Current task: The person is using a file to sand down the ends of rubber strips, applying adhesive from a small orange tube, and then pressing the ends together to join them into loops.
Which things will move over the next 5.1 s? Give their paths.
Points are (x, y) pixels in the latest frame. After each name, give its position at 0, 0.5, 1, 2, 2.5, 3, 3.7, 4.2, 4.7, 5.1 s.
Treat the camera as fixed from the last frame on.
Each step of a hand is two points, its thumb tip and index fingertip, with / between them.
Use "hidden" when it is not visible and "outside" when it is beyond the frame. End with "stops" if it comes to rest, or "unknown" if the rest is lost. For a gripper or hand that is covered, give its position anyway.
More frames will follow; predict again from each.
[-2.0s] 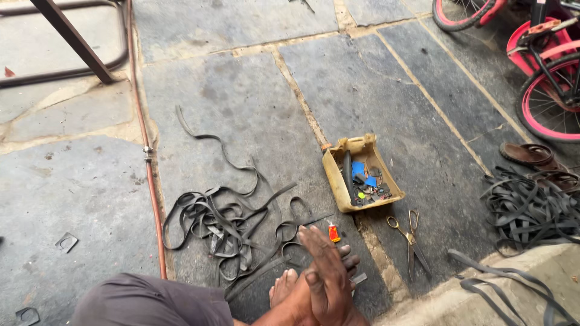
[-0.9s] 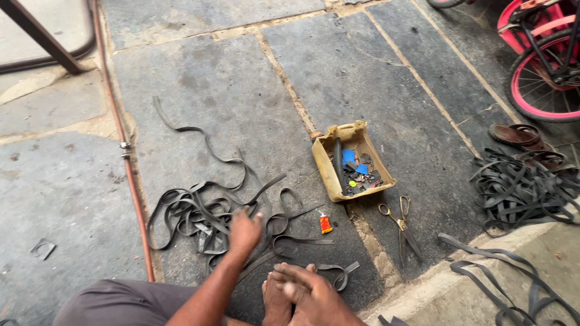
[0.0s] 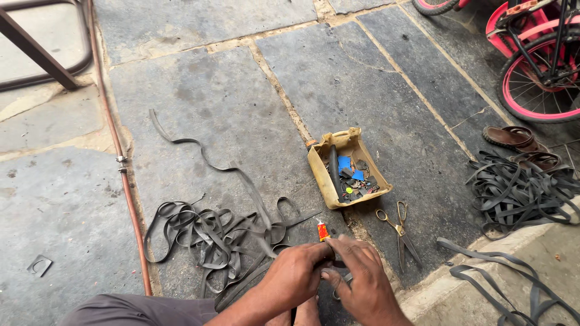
long dark grey rubber strip: (237, 286) (353, 259) (273, 229) (152, 277) (192, 280) (209, 283) (303, 307) (324, 311) (188, 284) (191, 282)
long dark grey rubber strip: hidden hidden hidden hidden outside outside outside outside (507, 325) (501, 322)
left hand: (326, 265)/(328, 255) (260, 268)/(250, 258) (146, 203)/(137, 207) outside/(284, 320) (309, 324)/(308, 324) (319, 321)/(318, 323) (299, 315)/(300, 308) (319, 313)/(319, 300) (332, 307)/(337, 299) (331, 303)/(333, 310)
right hand: (325, 273)/(332, 244) (485, 273)/(488, 287) (491, 285)/(493, 292) (325, 316)/(328, 311) (327, 322)/(333, 319) outside outside (415, 273)/(416, 265) (372, 281)/(370, 269) (361, 287)/(358, 273)

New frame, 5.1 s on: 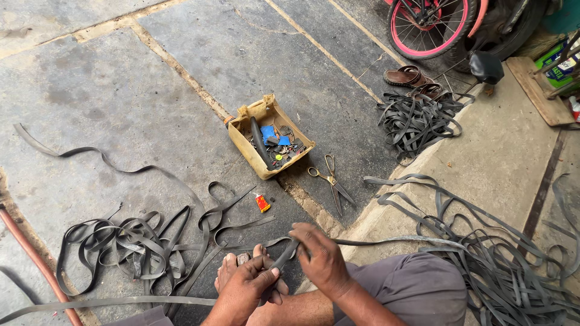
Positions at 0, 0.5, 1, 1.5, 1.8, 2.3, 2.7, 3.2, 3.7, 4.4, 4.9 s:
long dark grey rubber strip: (403, 237) (399, 237) (393, 241) (389, 241) (388, 241) (392, 242) (393, 256) stops
left hand: (275, 270)/(279, 275) (277, 264)/(278, 264) (275, 257)/(277, 260) (277, 258)/(278, 258) (278, 258)/(281, 257) (285, 261)/(275, 238) (288, 263)/(291, 259) (283, 260)/(286, 271) (282, 263)/(284, 276) stops
right hand: (298, 247)/(292, 235) (290, 243)/(287, 245) (282, 251)/(275, 252) (280, 253)/(276, 251) (281, 252)/(277, 251) (282, 252)/(283, 246) (295, 240)/(296, 238) (286, 246)/(294, 237) (293, 249)/(294, 239) (298, 239)/(292, 239) (287, 252)/(289, 242)

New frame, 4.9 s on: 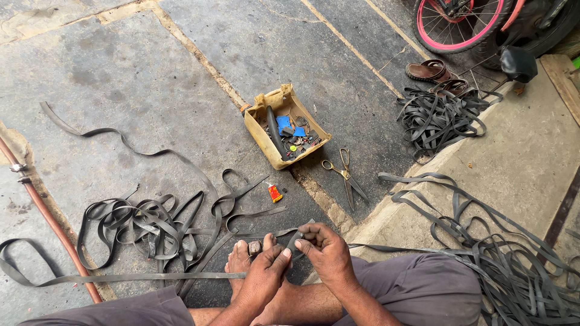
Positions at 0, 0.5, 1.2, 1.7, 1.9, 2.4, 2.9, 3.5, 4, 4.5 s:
left hand: (289, 251)/(290, 266) (290, 254)/(287, 267) (286, 253)/(287, 267) (291, 258)/(287, 272) (291, 258)/(288, 272) (294, 261)/(292, 262) (287, 253)/(296, 237) (286, 251)/(294, 264) (288, 252)/(300, 261) (286, 256)/(291, 267)
right hand: (298, 242)/(300, 233) (301, 240)/(302, 238) (311, 230)/(305, 217) (306, 234)/(301, 237) (308, 234)/(302, 237) (303, 236)/(303, 236) (294, 245)/(296, 242) (299, 236)/(300, 236) (296, 238)/(297, 238) (293, 239)/(290, 231)

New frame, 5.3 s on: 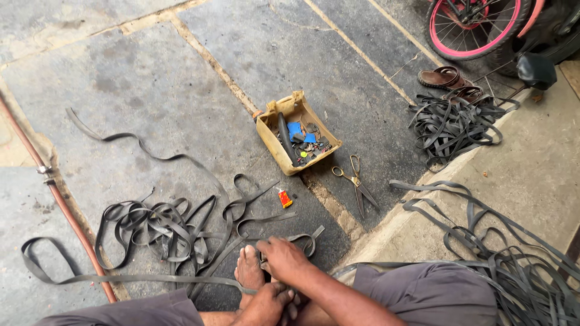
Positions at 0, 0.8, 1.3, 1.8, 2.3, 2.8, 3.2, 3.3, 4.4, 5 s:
long dark grey rubber strip: (408, 264) (420, 263) (414, 265) (407, 266) (407, 267) (405, 263) (405, 267) stops
sandpaper-wrapped wooden file block: (264, 259) (319, 241) (313, 253) (294, 268) (296, 258) (298, 254) (291, 278) (300, 251) (320, 232) (295, 281)
left hand: (293, 289)/(295, 298) (274, 252)/(277, 239) (277, 262)/(284, 245) (271, 258)/(274, 254) (281, 271)/(283, 252) (282, 270)/(283, 253) (279, 265)/(283, 250) (281, 273)/(283, 255) (285, 274)/(291, 254) (280, 265)/(284, 248)
right hand: (265, 265)/(262, 244) (321, 242)/(308, 229) (319, 238)/(304, 243) (289, 260)/(305, 229) (295, 242)/(307, 213) (294, 238)/(308, 210) (290, 263)/(304, 226) (297, 234)/(310, 208) (314, 227)/(329, 199) (297, 263)/(310, 226)

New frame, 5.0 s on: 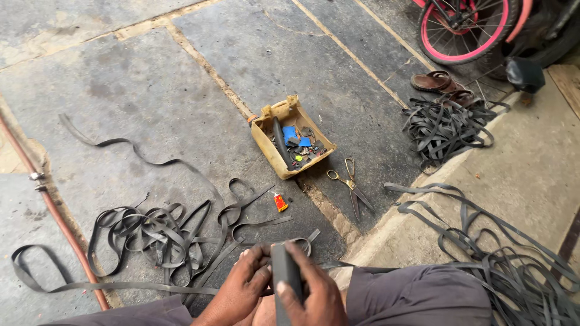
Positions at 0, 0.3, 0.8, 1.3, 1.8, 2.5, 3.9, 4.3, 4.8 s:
sandpaper-wrapped wooden file block: (286, 285) (308, 251) (301, 258) (296, 276) (295, 281) (315, 237) (306, 259) stops
left hand: (273, 269)/(277, 252) (282, 274)/(285, 258) (278, 269)/(282, 259) (280, 271)/(283, 255) (277, 271)/(285, 257) (282, 283)/(283, 259) (284, 265)/(277, 267) stops
right hand: (288, 267)/(301, 230) (306, 242)/(321, 211) (297, 250)/(314, 220) (297, 260)/(311, 223) (296, 263)/(310, 228) (314, 227)/(329, 205) (290, 254)/(296, 227) stops

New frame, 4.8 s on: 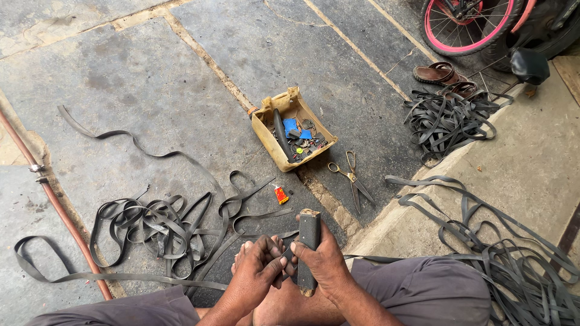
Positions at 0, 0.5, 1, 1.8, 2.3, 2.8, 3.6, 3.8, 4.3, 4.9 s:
sandpaper-wrapped wooden file block: (308, 252) (302, 249) (306, 250) (299, 258) (303, 244) (312, 235) (299, 268) (321, 227) (322, 240) (296, 278)
left hand: (283, 257)/(280, 255) (284, 259)/(285, 260) (276, 254)/(281, 256) (284, 262)/(287, 252) (286, 262)/(288, 250) (286, 265)/(289, 253) (285, 265)/(290, 247) (287, 267)/(292, 251) (287, 264)/(291, 253) (282, 264)/(288, 248)
right hand: (292, 247)/(299, 219) (288, 253)/(299, 230) (300, 249)/(312, 212) (292, 242)/(312, 207) (298, 230)/(317, 200) (307, 220)/(327, 193) (297, 246)/(314, 213) (315, 220)/(338, 196) (314, 234)/(337, 204) (295, 262)/(314, 223)

